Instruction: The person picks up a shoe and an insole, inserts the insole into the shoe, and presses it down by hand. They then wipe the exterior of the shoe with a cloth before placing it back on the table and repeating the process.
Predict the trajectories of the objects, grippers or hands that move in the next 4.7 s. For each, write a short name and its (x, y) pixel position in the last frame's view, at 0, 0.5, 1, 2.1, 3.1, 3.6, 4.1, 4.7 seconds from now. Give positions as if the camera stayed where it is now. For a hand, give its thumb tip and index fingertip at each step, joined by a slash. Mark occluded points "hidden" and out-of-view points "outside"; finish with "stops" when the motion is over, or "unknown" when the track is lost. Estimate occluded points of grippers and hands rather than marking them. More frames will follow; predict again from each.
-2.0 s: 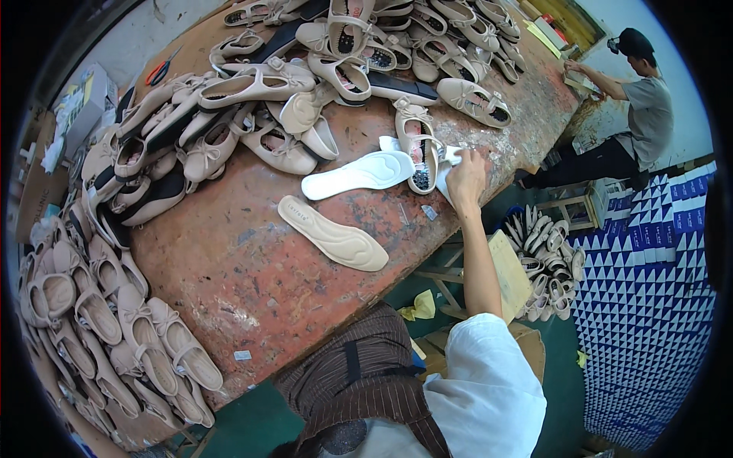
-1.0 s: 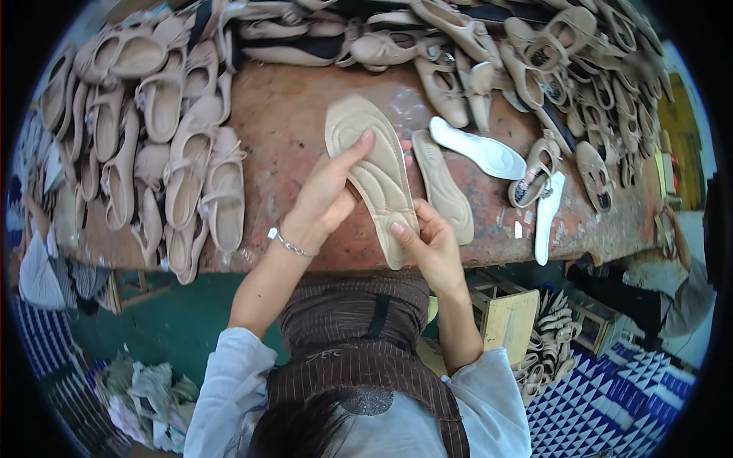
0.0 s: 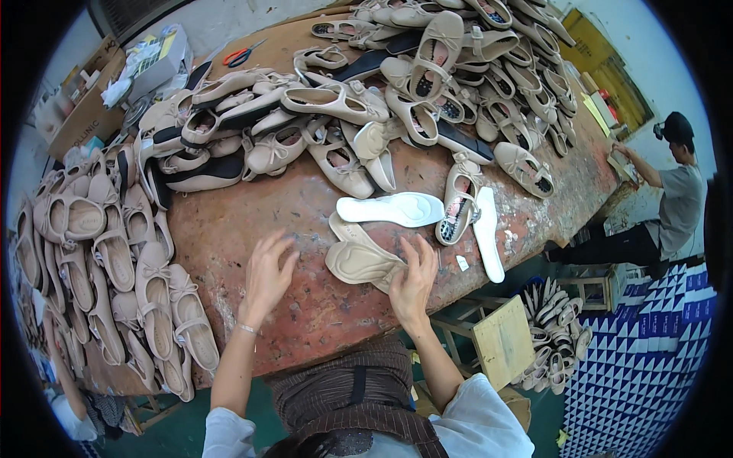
beige insole with white underside: (366, 266) (371, 279) (371, 279) (273, 337) (278, 335) (296, 319) (288, 299) (291, 292)
beige insole with white underside: (371, 140) (370, 146) (410, 197) hidden hidden (402, 148) stops
beige strap shoe with bow: (332, 103) (336, 109) (286, 325) (291, 327) (295, 324) (299, 285) stops
left hand: (293, 256)/(288, 241) (307, 119)/(313, 118) (258, 355)/(263, 351) (265, 346)/(239, 332) (245, 335)/(244, 339) (334, 347)/(319, 322) (328, 347)/(314, 327) (326, 345)/(319, 329)
right hand: (404, 270)/(404, 241) (381, 121)/(379, 124) (407, 186)/(391, 177) (290, 338)/(281, 337) (298, 342)/(288, 334) (316, 326)/(306, 319) (298, 304)/(288, 275) (293, 303)/(294, 274)

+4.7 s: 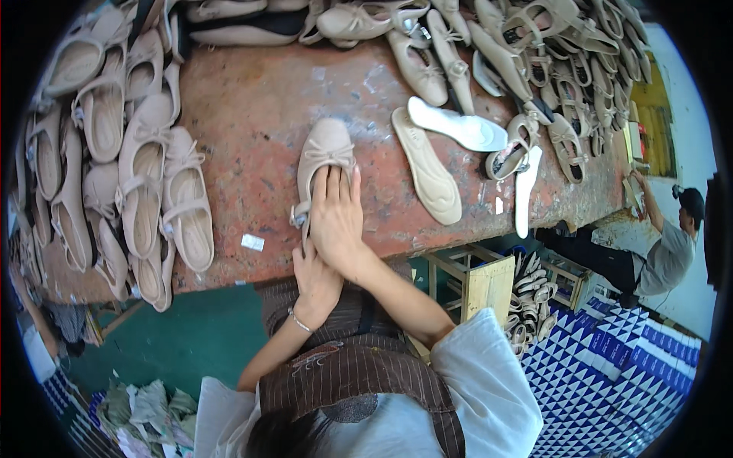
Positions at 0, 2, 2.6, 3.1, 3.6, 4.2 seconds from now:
beige insole with white underside: (487, 76) (481, 76) (383, 172) (435, 173) (335, 219) (313, 217)
beige strap shoe with bow: outside outside outside (307, 225) (312, 216) (309, 216)
right hand: (319, 197)/(330, 163) (490, 63)/(488, 53) (365, 190)/(385, 158) (432, 175)/(431, 150) (331, 231)/(316, 221) (296, 227)/(285, 220)

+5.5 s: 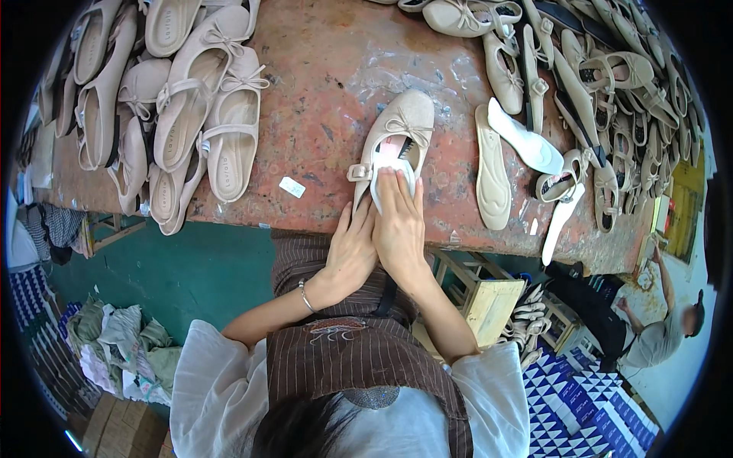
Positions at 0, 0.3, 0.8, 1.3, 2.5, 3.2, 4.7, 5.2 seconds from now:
beige insole with white underside: (392, 181) (396, 161) (394, 163) (399, 153) (388, 147) hidden hidden hidden
beige strap shoe with bow: hidden hidden hidden hidden hidden hidden outside (345, 91)
beige insole with white underside: hidden hidden hidden hidden hidden hidden (498, 127) (504, 85)
left hand: (381, 243)/(383, 209) (378, 240)/(379, 211) (379, 237)/(381, 208) (379, 234)/(380, 203) (384, 210)/(383, 197) unknown
right hand: (384, 206)/(390, 171) (382, 178)/(389, 143) (377, 189)/(379, 157) (384, 162)/(399, 129) (385, 178)/(373, 169) outside (515, 139)/(499, 107) (524, 131)/(541, 90)

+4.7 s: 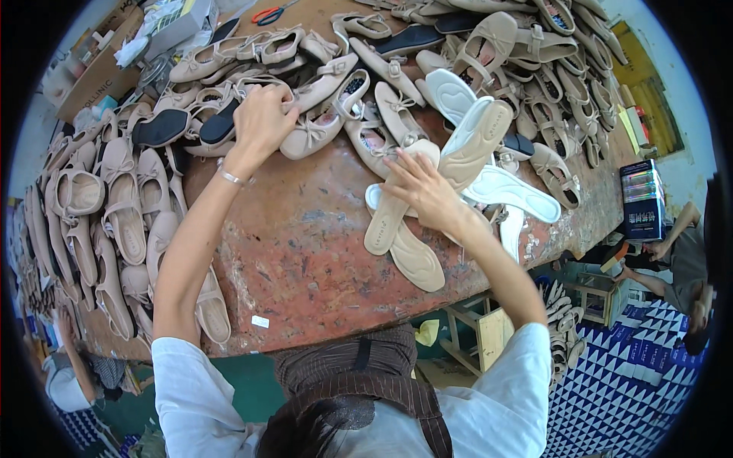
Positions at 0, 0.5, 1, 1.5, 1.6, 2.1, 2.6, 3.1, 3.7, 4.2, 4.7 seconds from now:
beige strap shoe with bow: (261, 92) (260, 244) (260, 244) (288, 301) (288, 303) (291, 301) (294, 299) (294, 299) (316, 261) (317, 259) (315, 254)
beige insole with white underside: (395, 200) (358, 179) (535, 206) (329, 278) (338, 288) (297, 301) (298, 300) (297, 299) (326, 294) (321, 265) (319, 264)
left hand: (296, 111)/(283, 106) (342, 295)/(311, 256) (334, 248)/(305, 227) (278, 334)/(277, 332) (269, 333)/(261, 327) (267, 319)/(247, 309) (262, 311)/(255, 308) (252, 311)/(251, 310) (350, 336)/(341, 310) (348, 333)/(339, 311) (346, 331)/(336, 310)
right hand: (418, 199)/(386, 183) (398, 205)/(388, 161) (536, 225)/(539, 166) (347, 288)/(330, 255) (342, 298)/(321, 280) (294, 305)/(281, 302) (295, 312)/(276, 305) (304, 310)/(294, 299) (328, 312)/(319, 297) (313, 275)/(308, 251) (310, 272)/(304, 251)

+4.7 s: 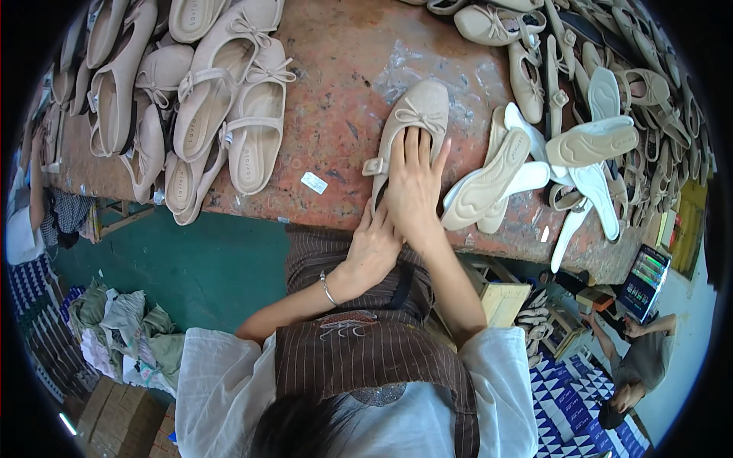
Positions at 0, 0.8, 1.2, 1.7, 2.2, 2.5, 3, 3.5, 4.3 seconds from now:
beige strap shoe with bow: outside outside outside outside (371, 188) (358, 184) (353, 187) (368, 186) (373, 187)
beige insole with white underside: (412, 149) (404, 131) hidden hidden hidden hidden hidden hidden hidden
beige insole with white underside: (487, 180) (487, 180) (478, 174) (534, 207) (517, 169) (566, 208) (451, 201) (388, 196) (378, 192)
beige insole with white underside: (518, 180) (518, 180) (518, 180) (518, 180) (518, 180) (498, 176) (513, 137) stops
left hand: (398, 236)/(399, 207) (394, 192)/(390, 173) unknown
right hand: (402, 152)/(407, 127) (431, 168)/(431, 149) (477, 167)/(506, 167) (533, 204)/(536, 184) (535, 157)/(517, 150) (566, 206)/(579, 178) (452, 221)/(472, 173) (377, 206)/(370, 194) (356, 203)/(337, 188)

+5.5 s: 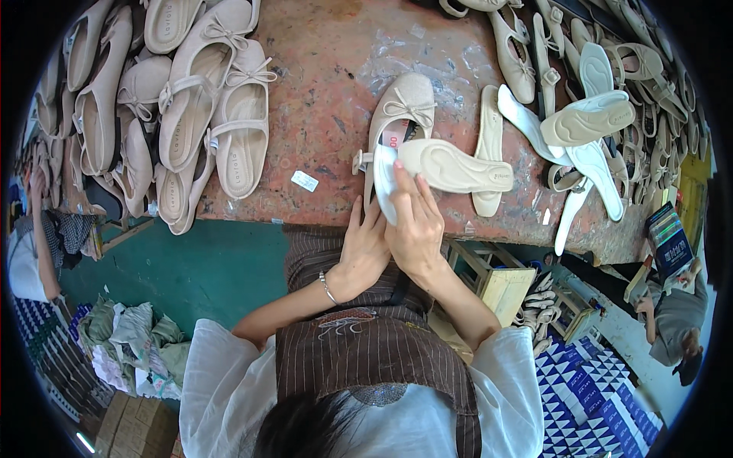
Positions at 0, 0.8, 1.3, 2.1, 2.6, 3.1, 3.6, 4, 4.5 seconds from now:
beige strap shoe with bow: (400, 132) (396, 143) (403, 135) (408, 130) (379, 88) hidden hidden hidden hidden
beige strap shoe with bow: hidden hidden hidden hidden outside outside outside (382, 171) (379, 169)
beige insole with white underside: (389, 183) (404, 143) (401, 146) (406, 141) (378, 83) hidden hidden hidden hidden
beige insole with white underside: (456, 167) (456, 167) (456, 167) (456, 167) (544, 119) (595, 128) (602, 191) (562, 192) (404, 174)
left hand: (393, 238)/(397, 208) (390, 229)/(395, 196) (389, 235)/(395, 213) (390, 233)/(395, 213) (355, 162)/(345, 153) unknown
right hand: (391, 203)/(389, 191) (427, 133)/(461, 88) (402, 161)/(394, 129) (397, 143)/(403, 119) (480, 148)/(485, 131) (534, 158)/(555, 143) (546, 184)/(533, 179) (531, 186)/(518, 148) (388, 186)/(378, 174)

